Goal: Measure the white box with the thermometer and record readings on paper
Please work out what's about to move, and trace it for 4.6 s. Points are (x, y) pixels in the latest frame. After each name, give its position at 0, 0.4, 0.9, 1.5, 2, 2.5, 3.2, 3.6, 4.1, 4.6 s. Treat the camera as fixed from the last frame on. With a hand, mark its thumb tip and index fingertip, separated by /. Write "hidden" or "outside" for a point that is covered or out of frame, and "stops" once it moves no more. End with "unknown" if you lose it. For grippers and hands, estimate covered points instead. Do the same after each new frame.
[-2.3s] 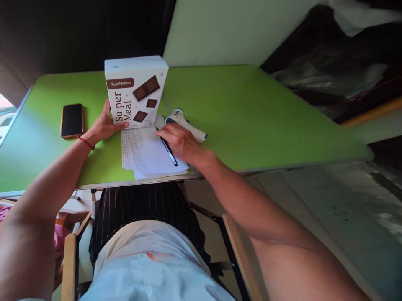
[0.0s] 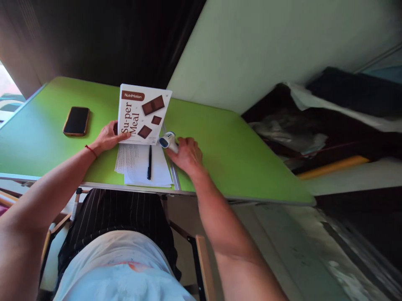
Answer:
white and blue infrared thermometer: (171, 143) (172, 142) (149, 144) (149, 146) (149, 146) (150, 146) (168, 145) (174, 150) stops
black pen: (150, 162) (150, 162) (150, 162) (150, 162) (150, 162) (150, 162) (150, 162) (162, 144) (164, 156) (163, 157)
left hand: (132, 136)/(122, 128) (132, 134)/(126, 129) (132, 132)/(126, 130) (132, 134)/(126, 131) (131, 136)/(125, 131) (132, 135)/(125, 130) (128, 136)/(118, 121) (131, 158)/(109, 127) (134, 157)/(112, 126) (135, 157)/(113, 126)
right hand: (166, 149)/(169, 145) (161, 145)/(161, 143) (138, 143)/(142, 151) (137, 144)/(140, 154) (137, 145)/(140, 156) (138, 144)/(139, 154) (162, 151)/(155, 144) (151, 152)/(151, 154) (142, 157)/(145, 160) (141, 156)/(145, 160)

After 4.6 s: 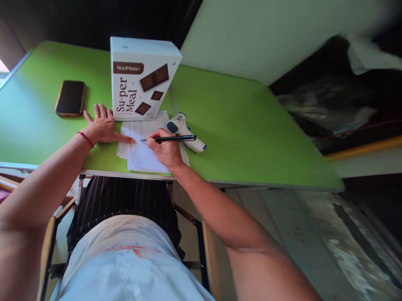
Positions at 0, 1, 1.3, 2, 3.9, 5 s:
white and blue infrared thermometer: (187, 132) (187, 132) (187, 132) (187, 132) (179, 126) (159, 120)
black pen: (170, 139) (172, 138) (170, 137) (170, 137) (160, 149) hidden
left hand: (138, 140)/(111, 104) (136, 142)/(110, 106) (138, 138)/(108, 105) (135, 140)/(110, 104) (125, 113)/(117, 94) (131, 114)/(126, 105)
right hand: (144, 139)/(149, 143) (144, 136)/(151, 142) (143, 136)/(150, 141) (145, 135)/(151, 140) (171, 135)/(178, 128) (144, 123)/(145, 131)

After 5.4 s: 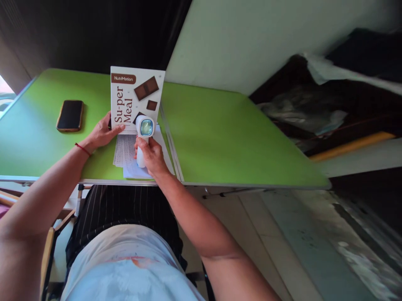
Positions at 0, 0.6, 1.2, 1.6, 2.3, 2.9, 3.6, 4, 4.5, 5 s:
white and blue infrared thermometer: (143, 136) (144, 136) (144, 136) (143, 136) (143, 136) (144, 136) (176, 130) (180, 137) stops
black pen: (157, 158) (157, 158) (157, 158) (157, 158) (157, 158) (157, 158) (157, 158) (157, 158) (169, 148) (164, 151)
left hand: (128, 127)/(124, 119) (128, 127)/(123, 119) (127, 127)/(122, 120) (127, 128)/(121, 119) (127, 128)/(121, 120) (126, 129)/(120, 119) (124, 124)/(111, 102) (121, 124)/(107, 102) (132, 153)/(106, 118) (133, 153)/(106, 118)
right hand: (135, 135)/(137, 143) (134, 134)/(136, 143) (134, 135)/(137, 144) (133, 136)/(136, 144) (133, 136)/(136, 143) (131, 135)/(136, 144) (168, 137)/(176, 131) (153, 145)/(157, 142) (147, 138)/(146, 141) (141, 150)/(144, 152)

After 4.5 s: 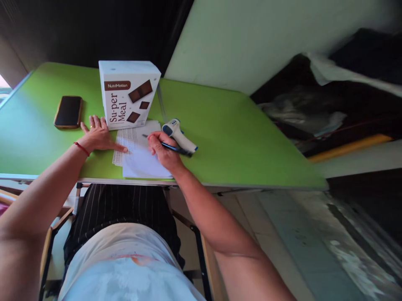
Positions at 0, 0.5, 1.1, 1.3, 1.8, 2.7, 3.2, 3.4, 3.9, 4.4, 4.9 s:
black pen: (168, 146) (163, 150) (160, 150) (162, 149) (161, 149) (162, 150) (162, 149) (162, 149) (165, 150) (163, 150) (165, 153)
right hand: (146, 136)/(145, 139) (140, 148)/(142, 151) (137, 149)/(142, 153) (139, 148)/(142, 152) (139, 149)/(143, 153) (140, 147)/(145, 153) (140, 148)/(145, 153) (139, 147)/(145, 152) (142, 147)/(146, 152) (141, 148)/(146, 152) (147, 144)/(144, 144)

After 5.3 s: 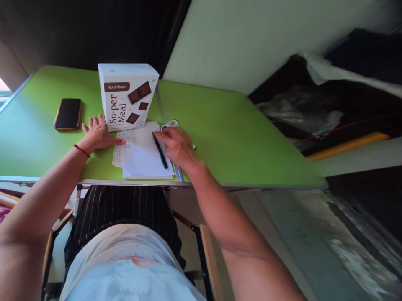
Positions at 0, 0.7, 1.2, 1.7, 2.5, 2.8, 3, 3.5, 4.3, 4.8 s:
white and blue infrared thermometer: (173, 126) (142, 130) (139, 133) (138, 133) (138, 133) (139, 133) (139, 133) (139, 133) (173, 128) (169, 129)
left hand: (125, 144)/(102, 113) (113, 117)/(108, 106) (117, 118)/(116, 115) (117, 118)/(117, 116) (116, 119)/(118, 114) (117, 119)/(118, 115) (116, 119)/(119, 115) (116, 119)/(117, 113) (117, 123)/(111, 103) (119, 126)/(112, 105)
right hand: (165, 137)/(154, 133) (136, 128)/(137, 138) (130, 130)/(133, 141) (129, 129)/(134, 143) (130, 129)/(134, 143) (129, 129)/(134, 142) (129, 129)/(134, 143) (130, 130)/(133, 143) (168, 135)/(172, 128) (166, 137)/(170, 130)

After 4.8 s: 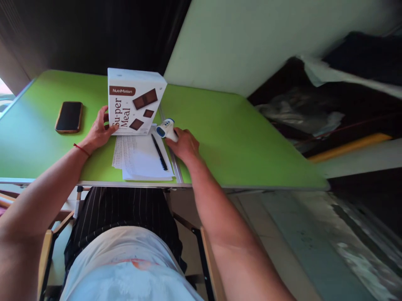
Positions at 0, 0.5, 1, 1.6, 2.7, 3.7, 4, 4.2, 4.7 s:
black pen: (159, 152) (159, 152) (164, 146) (163, 149) (161, 153) stops
left hand: (119, 129)/(113, 108) (124, 141)/(114, 116) (129, 152)/(107, 116) stops
right hand: (167, 139)/(170, 133) (163, 139)/(163, 133) (160, 138)/(154, 134) (140, 152)/(144, 152) (139, 151)/(145, 156) stops

